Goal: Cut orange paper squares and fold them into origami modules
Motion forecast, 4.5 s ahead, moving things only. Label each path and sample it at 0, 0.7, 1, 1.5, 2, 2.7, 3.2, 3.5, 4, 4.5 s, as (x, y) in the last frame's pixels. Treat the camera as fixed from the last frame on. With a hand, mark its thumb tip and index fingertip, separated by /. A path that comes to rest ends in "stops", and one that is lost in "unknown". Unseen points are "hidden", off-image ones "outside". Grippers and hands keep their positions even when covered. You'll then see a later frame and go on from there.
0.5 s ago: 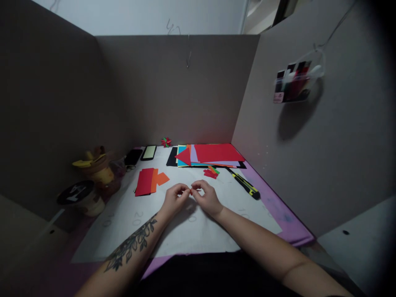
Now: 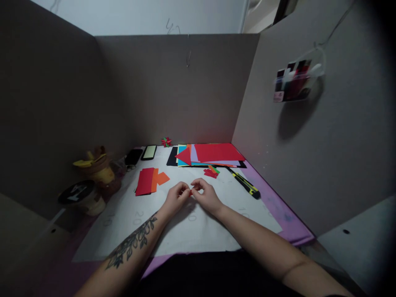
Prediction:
small folded orange origami module: (191, 191) (190, 192) (188, 196) (182, 193) (184, 189) (182, 188) (182, 190) (183, 192) (183, 187) (183, 187)
left hand: (189, 190)/(189, 193) (191, 196)/(189, 188) (186, 193)/(187, 196) (180, 187)/(182, 191) (182, 189)/(183, 194) (177, 185)/(179, 189) (180, 188)/(181, 190) (180, 188)/(179, 183) (182, 187)/(183, 191) (180, 186)/(182, 192)
right hand: (194, 190)/(192, 186) (195, 189)/(194, 184) (191, 193)/(189, 189) (184, 188)/(182, 191) (185, 190)/(185, 194) (187, 188)/(185, 190) (186, 189)/(184, 191) (184, 190)/(186, 193) (186, 185)/(187, 189) (185, 187)/(187, 190)

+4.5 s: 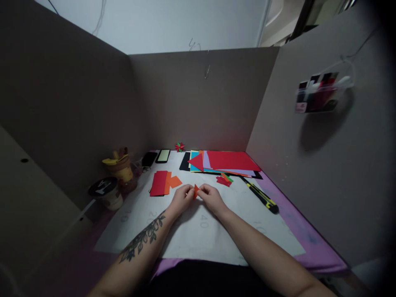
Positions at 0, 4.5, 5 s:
small folded orange origami module: (196, 191) (203, 182) (203, 182)
left hand: (193, 190)/(195, 196) (181, 191)/(180, 182) (184, 190)/(183, 181)

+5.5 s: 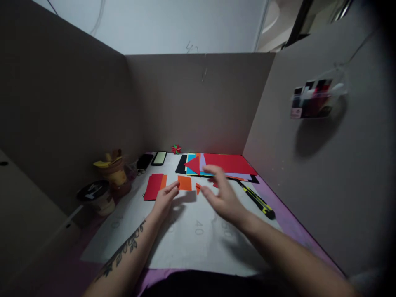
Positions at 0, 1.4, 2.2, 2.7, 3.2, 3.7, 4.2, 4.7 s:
orange paper square: (184, 183) (189, 195) (191, 194) (192, 196) (192, 198) (192, 198) (192, 198) (192, 193)
left hand: (178, 187)/(180, 182) (185, 196)/(185, 194) (188, 197)/(188, 199) (187, 200)/(188, 201) (188, 200)/(188, 202) (188, 200)/(187, 203) (188, 200)/(187, 203) (189, 196)/(188, 197)

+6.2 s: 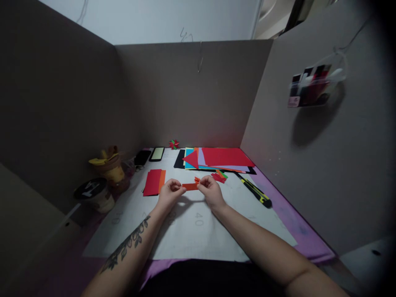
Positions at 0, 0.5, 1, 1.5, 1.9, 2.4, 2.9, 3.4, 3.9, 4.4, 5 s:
orange paper square: (191, 186) (192, 187) (192, 188) (191, 188) (192, 188) (192, 188) (192, 194) (194, 195) (193, 195) stops
left hand: (186, 188)/(180, 186) (186, 188)/(186, 184) (186, 188)/(186, 186) (185, 188)/(185, 184) (187, 189)/(186, 187) (186, 190)/(186, 190) (186, 194)/(186, 194) (186, 196)/(186, 196) (186, 196)/(186, 196) (190, 189)/(193, 192) (186, 187)/(191, 189)
right hand: (198, 185)/(202, 184) (198, 185)/(202, 183) (199, 184)/(202, 184) (198, 184)/(202, 183) (200, 184)/(201, 184) (199, 184)/(201, 183) (201, 191)/(200, 185) (202, 193)/(199, 188) (201, 193)/(196, 195) (200, 192)/(195, 195) (196, 198)/(190, 201)

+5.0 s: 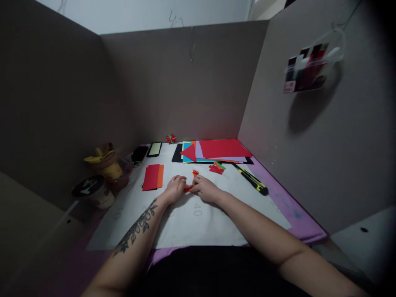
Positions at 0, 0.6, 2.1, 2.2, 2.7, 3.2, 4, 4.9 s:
left hand: (184, 180)/(189, 182) (187, 183)/(189, 182) (184, 189)/(190, 186) (182, 190)/(190, 186) (181, 190)/(190, 186) (189, 192)/(187, 187) (184, 179)/(187, 183) (185, 190)/(189, 188)
right hand: (194, 190)/(189, 193) (199, 192)/(196, 196) (195, 200)/(194, 199) (192, 201)/(191, 199) (196, 197)/(194, 200) (201, 185)/(198, 185) (195, 187)/(189, 181) (197, 188)/(192, 189)

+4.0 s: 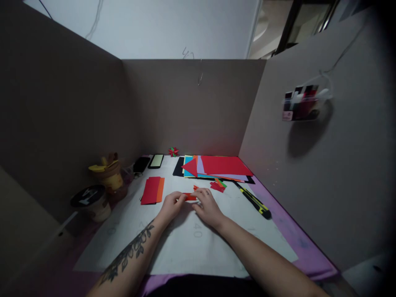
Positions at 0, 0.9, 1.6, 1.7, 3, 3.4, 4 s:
left hand: (186, 195)/(189, 199) (186, 206)/(190, 205) (190, 215)/(194, 217) (189, 214)/(193, 216) (187, 215)/(193, 214) (188, 216)/(192, 216) (190, 217)/(192, 218)
right hand: (196, 204)/(191, 197) (198, 205)/(193, 206) (198, 208)/(195, 211) (198, 208)/(196, 210) (197, 203)/(197, 205) stops

